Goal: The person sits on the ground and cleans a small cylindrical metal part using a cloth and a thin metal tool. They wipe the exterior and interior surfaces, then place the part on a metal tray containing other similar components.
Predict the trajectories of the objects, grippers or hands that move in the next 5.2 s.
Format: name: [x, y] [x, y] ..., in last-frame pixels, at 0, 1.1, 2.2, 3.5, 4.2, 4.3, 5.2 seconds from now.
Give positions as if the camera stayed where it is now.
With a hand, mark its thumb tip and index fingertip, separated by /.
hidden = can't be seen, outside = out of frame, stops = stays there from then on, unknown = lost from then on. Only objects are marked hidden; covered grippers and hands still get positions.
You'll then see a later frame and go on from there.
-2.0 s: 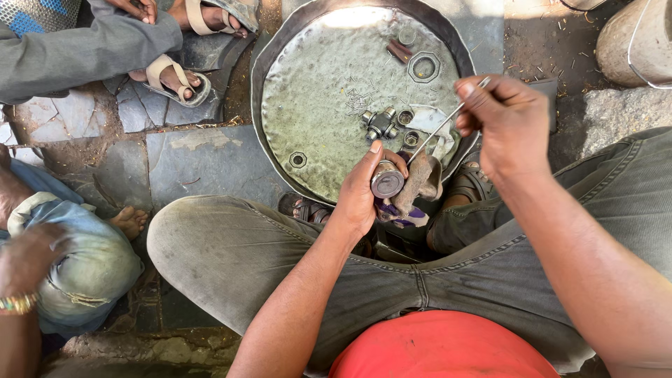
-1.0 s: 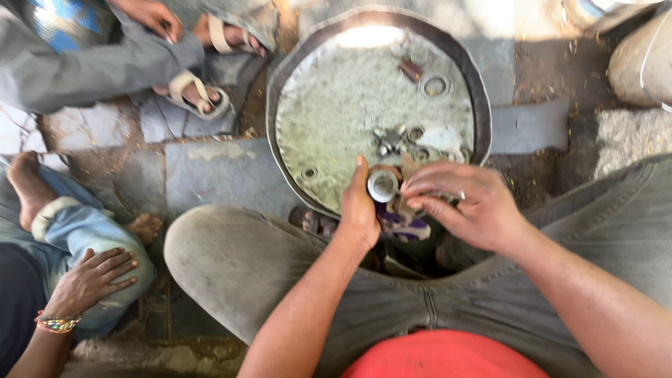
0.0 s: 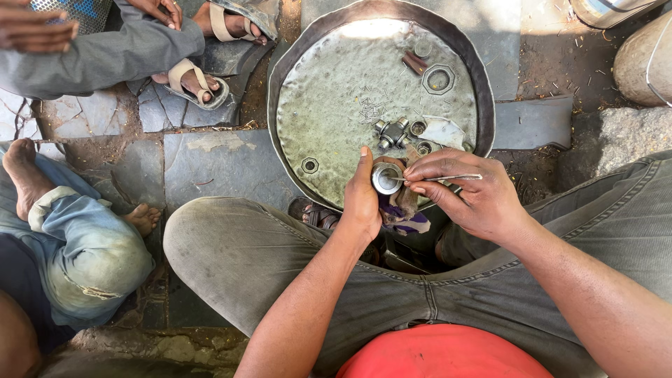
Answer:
thin metal tool: [436, 177] [435, 179] [434, 183] [438, 191] [431, 201] stops
purple and beige striped cloth: [405, 207] [405, 206] [403, 207] [401, 199] [400, 203] [401, 201] [400, 174]
left hand: [362, 149]/[397, 166] [361, 149]/[395, 163] [363, 149]/[395, 160] [357, 146]/[394, 167] [356, 145]/[393, 164] [355, 150]/[389, 160] [352, 151]/[381, 158]
right hand: [418, 190]/[412, 175] [418, 191]/[411, 176] [410, 193]/[421, 178] [407, 194]/[418, 183] [402, 203]/[409, 193] [400, 195]/[411, 188] [404, 194]/[413, 184]

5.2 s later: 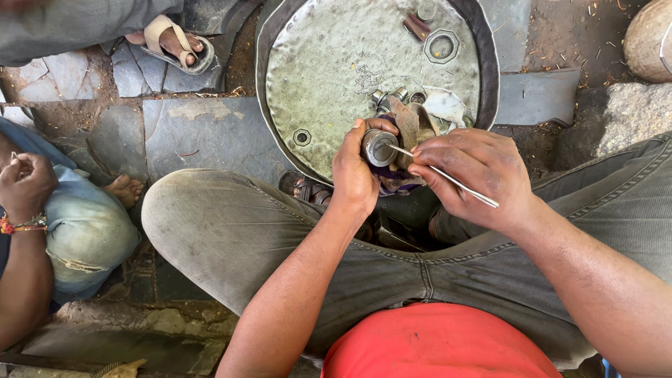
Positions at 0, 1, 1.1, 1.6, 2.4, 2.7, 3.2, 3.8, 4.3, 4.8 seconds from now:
thin metal tool: [443, 174] [442, 172] [440, 175] [441, 176] [434, 175] [433, 181] [434, 176] [442, 173] [464, 160] [454, 170]
right hand: [411, 169]/[422, 159] [409, 167]/[420, 157] [406, 171]/[420, 162] [408, 171]/[421, 165] [404, 174]/[416, 165] [406, 181]/[416, 170] [407, 177]/[409, 163] [411, 178]/[408, 167] [426, 158]/[425, 148] [423, 172]/[421, 164]

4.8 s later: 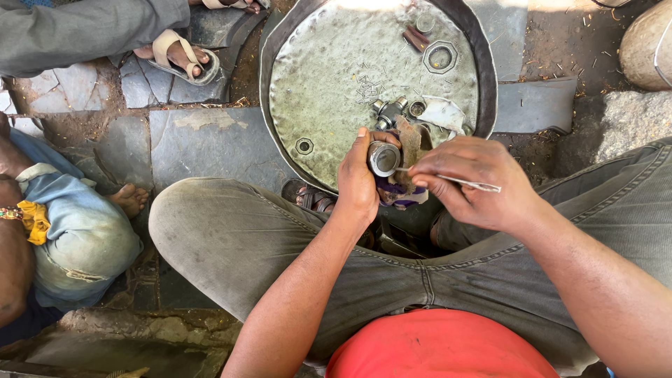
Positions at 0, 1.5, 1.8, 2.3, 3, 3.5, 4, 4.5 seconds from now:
cylindrical metal bearing cup: [383, 159] [415, 144] [429, 147] [422, 145] [397, 190] [363, 187] [328, 143] [325, 146]
thin metal tool: [448, 178] [435, 149] [440, 151] [437, 153] hidden hidden [378, 159] [372, 162]
purple and beige striped cloth: [407, 164] [394, 168] [392, 150] [391, 149] [303, 105] [247, 40] [299, 51] hidden
left hand: [358, 132]/[390, 143] [376, 137]/[384, 123] [382, 160]/[383, 123] [384, 154]/[390, 124] [273, 114]/[270, 79] outside outside outside
right hand: [418, 181]/[416, 173] [411, 171]/[409, 126] [413, 173]/[412, 128] [400, 177]/[414, 127] [402, 211]/[409, 180] [406, 210]/[400, 182] [368, 173]/[364, 147] [372, 176]/[356, 154]

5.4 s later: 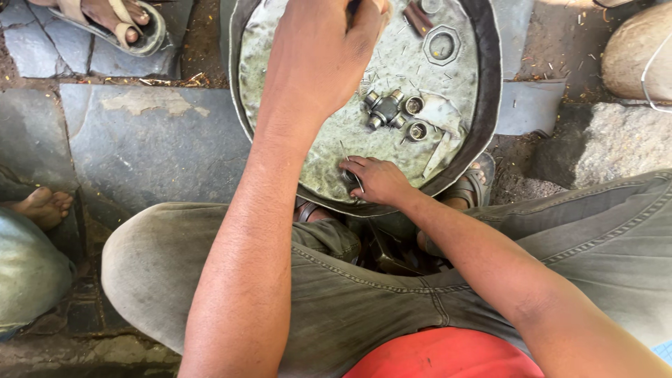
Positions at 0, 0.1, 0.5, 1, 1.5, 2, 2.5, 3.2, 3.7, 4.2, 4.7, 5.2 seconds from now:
cylindrical metal bearing cup: [350, 178] [349, 175] [361, 154] [363, 142] stops
cylindrical metal bearing cup: [417, 131] [417, 131] [417, 131] [415, 133] [414, 134] [425, 110] [441, 105] [463, 112] outside [522, 125] [524, 107] [525, 109]
thin metal tool: [353, 170] [352, 167] [352, 165] hidden hidden hidden [463, 87] [495, 127] outside [542, 125] [545, 95] [537, 101]
purple and beige striped cloth: hidden hidden hidden hidden hidden hidden [383, 147] [394, 162] [409, 132] [401, 137] [398, 120] [404, 114]
left hand: outside/[367, 7] [372, 4]/[367, 16] [378, 9]/[373, 21] [375, 10]/[367, 16] [377, 11]/[368, 24] [366, 44]/[359, 46] [424, 85]/[417, 105] [436, 79]/[440, 117] [406, 48]/[435, 85] [388, 52]/[428, 92] [412, 100]/[414, 89] [403, 110]/[407, 79]
right hand: [355, 197]/[342, 163] [351, 196]/[344, 159] [353, 195]/[343, 160] [402, 119]/[409, 101] [401, 145]/[418, 123] [415, 120]/[429, 97] [423, 127]/[445, 70] [440, 141]/[460, 79] [665, 152]/outside [498, 135]/[512, 80] [494, 134]/[524, 67] [489, 136]/[514, 72]

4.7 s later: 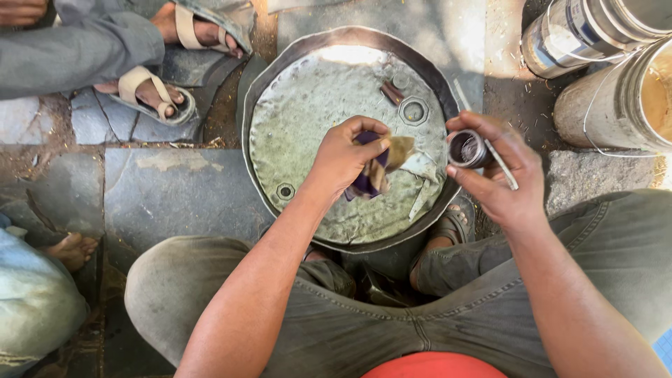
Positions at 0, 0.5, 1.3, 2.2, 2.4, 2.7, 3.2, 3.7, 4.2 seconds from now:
cylindrical metal bearing cup: [466, 149] [463, 152] [462, 149] [416, 202] [395, 195] [389, 197] [377, 187] [346, 169] [296, 158]
thin metal tool: [486, 140] [480, 144] [488, 150] [442, 195] [445, 199] hidden hidden hidden hidden
purple and beige striped cloth: [375, 163] [381, 158] [348, 162] [413, 267] [408, 253] [405, 245] [400, 242] [379, 213] [347, 194]
left hand: [385, 145]/[387, 136] [379, 154]/[381, 128] [354, 112]/[340, 148] [385, 188]/[414, 187] [373, 182]/[413, 191] [364, 181]/[412, 177] [350, 174]/[395, 182] [310, 163]/[361, 162] [258, 163]/[307, 145]
right hand: [450, 172]/[465, 118] [446, 174]/[457, 122] [445, 174]/[460, 118] [405, 236]/[415, 171] [426, 217]/[428, 149] [485, 174]/[454, 161] [427, 176]/[409, 172] [427, 171]/[407, 168] [405, 213]/[410, 203]

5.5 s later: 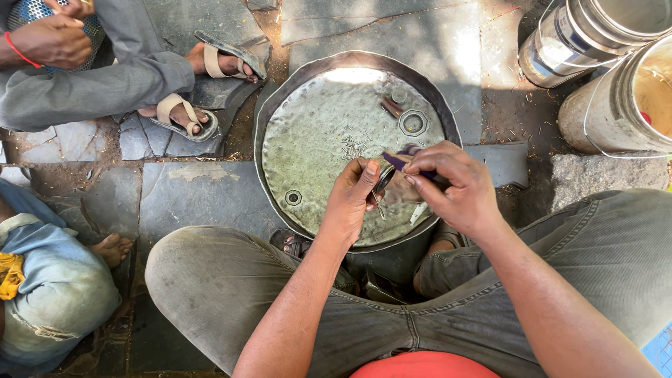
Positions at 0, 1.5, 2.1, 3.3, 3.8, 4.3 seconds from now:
cylindrical metal bearing cup: [382, 178] [391, 196] [386, 199] [391, 198] [391, 191] [387, 184]
thin metal tool: [375, 197] [381, 217] hidden [373, 223] [382, 221] [375, 191]
purple and beige striped cloth: [407, 165] [408, 200] [407, 190] [427, 177] [407, 203] [408, 199]
left hand: [372, 164]/[377, 174] [383, 171]/[391, 190] [373, 175]/[387, 200] [378, 173]/[396, 199] [376, 179]/[395, 177] [393, 190]/[389, 170]
right hand: [412, 178]/[413, 169] [404, 184]/[401, 175] [389, 192]/[388, 182] [397, 190]/[402, 180] [396, 184]/[403, 173] [403, 179]/[405, 170]

